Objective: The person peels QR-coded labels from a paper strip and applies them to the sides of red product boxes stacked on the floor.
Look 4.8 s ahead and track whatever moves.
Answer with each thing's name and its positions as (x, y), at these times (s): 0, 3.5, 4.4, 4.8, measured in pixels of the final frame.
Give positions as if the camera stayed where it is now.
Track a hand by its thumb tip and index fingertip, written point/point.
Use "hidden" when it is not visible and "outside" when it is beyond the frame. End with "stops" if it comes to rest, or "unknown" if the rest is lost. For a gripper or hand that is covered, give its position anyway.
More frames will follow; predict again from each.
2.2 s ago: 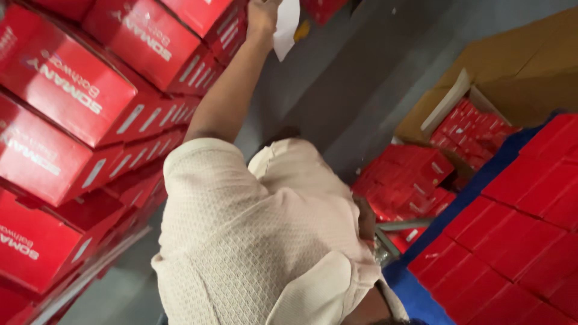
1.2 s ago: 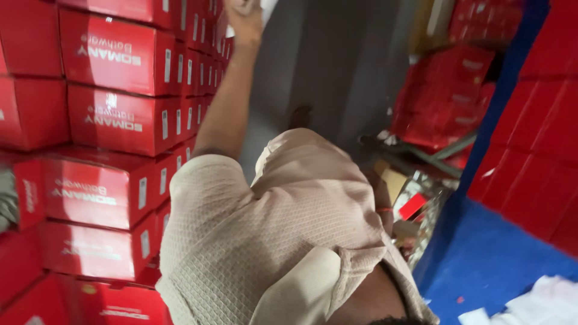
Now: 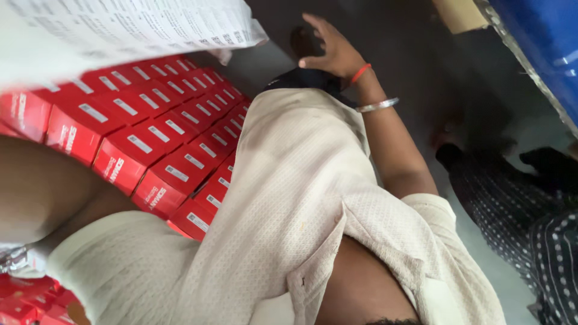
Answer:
long white strip of QR labels: (135, 32) outside outside outside
left hand: (53, 58)/(25, 42) outside outside outside
right hand: (303, 65)/(309, 14) outside outside outside

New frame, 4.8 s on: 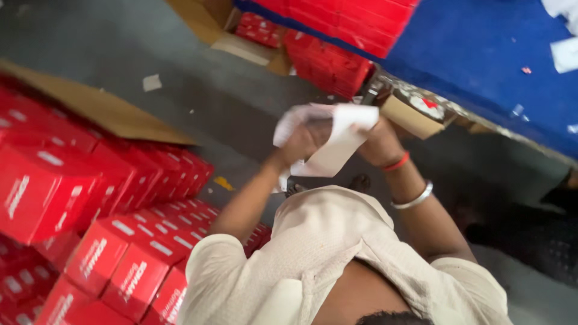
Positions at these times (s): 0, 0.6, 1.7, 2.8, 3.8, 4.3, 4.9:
long white strip of QR labels: (339, 134) (326, 139) (321, 101) (307, 107) (371, 94) (406, 87) (320, 114)
left hand: (300, 115)/(322, 120) (297, 115)/(320, 120) (284, 85)/(311, 93) (308, 96)/(317, 97) (272, 165)/(262, 171) (258, 181)/(255, 180) (315, 112)/(324, 114)
right hand: (351, 129)/(341, 118) (333, 155)/(325, 147) (320, 125)/(313, 114) (320, 117)/(313, 109) unknown

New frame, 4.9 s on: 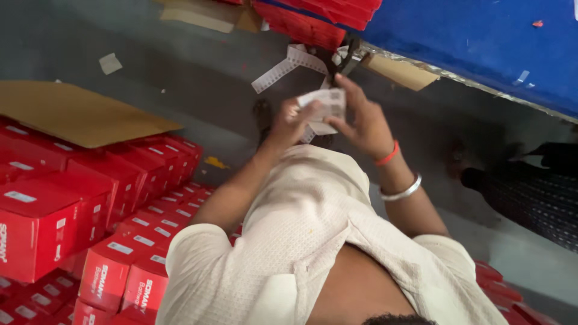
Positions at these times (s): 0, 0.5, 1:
long white strip of QR labels: (322, 106) (286, 132) (285, 125)
left hand: (316, 103)/(325, 101) (271, 127)/(266, 141) (275, 122)/(277, 120)
right hand: (327, 119)/(340, 79) (372, 44)/(381, 40) (370, 90)/(371, 78)

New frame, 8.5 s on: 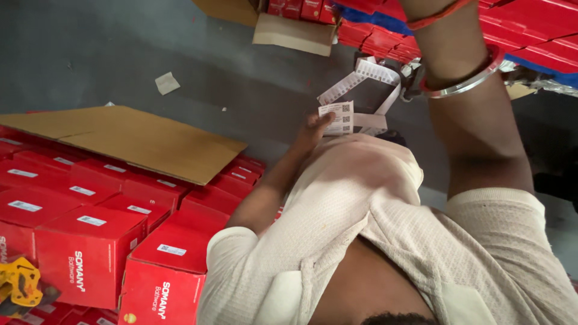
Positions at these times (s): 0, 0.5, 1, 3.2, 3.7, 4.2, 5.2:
long white strip of QR labels: (339, 118) (339, 119) (340, 121) (464, 87) (459, 94) (472, 88) (462, 113)
left hand: (332, 115)/(339, 116) (332, 115)/(341, 117) (334, 118)/(341, 119) (447, 82)/(454, 65) (443, 92)/(448, 78) (457, 83)/(463, 68) (443, 102)/(453, 86)

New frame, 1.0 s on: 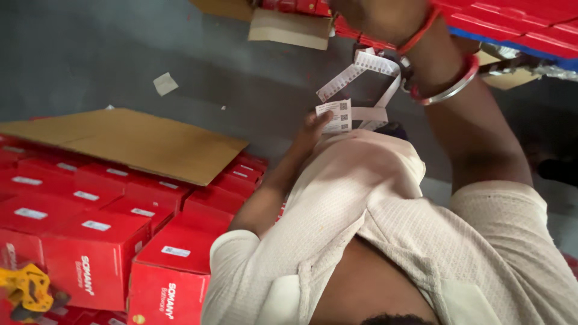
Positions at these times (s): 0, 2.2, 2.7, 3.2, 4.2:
long white strip of QR labels: (336, 116) (454, 70) (450, 77) (461, 70) (454, 96)
left hand: (329, 114)/(337, 114) (436, 66)/(441, 49) (433, 77)/(437, 62) (445, 67)/(451, 51) (434, 87)/(442, 70)

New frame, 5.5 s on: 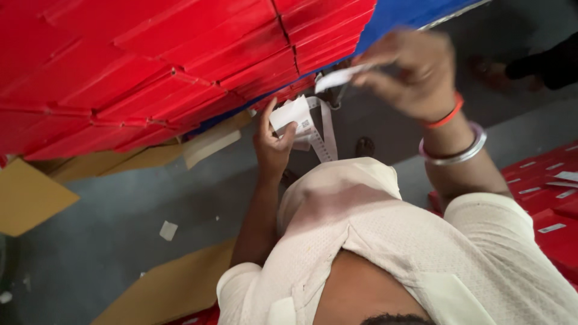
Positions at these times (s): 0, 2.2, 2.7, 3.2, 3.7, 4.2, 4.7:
long white strip of QR labels: (294, 117) (306, 127) (309, 128) (298, 113) (309, 106) (309, 101) (303, 78)
left hand: (294, 123)/(275, 99) (308, 132)/(296, 109) (309, 134)/(297, 111) (293, 121)/(289, 108) (309, 107)/(297, 94) (302, 93)/(297, 86) (289, 58)/(287, 48)

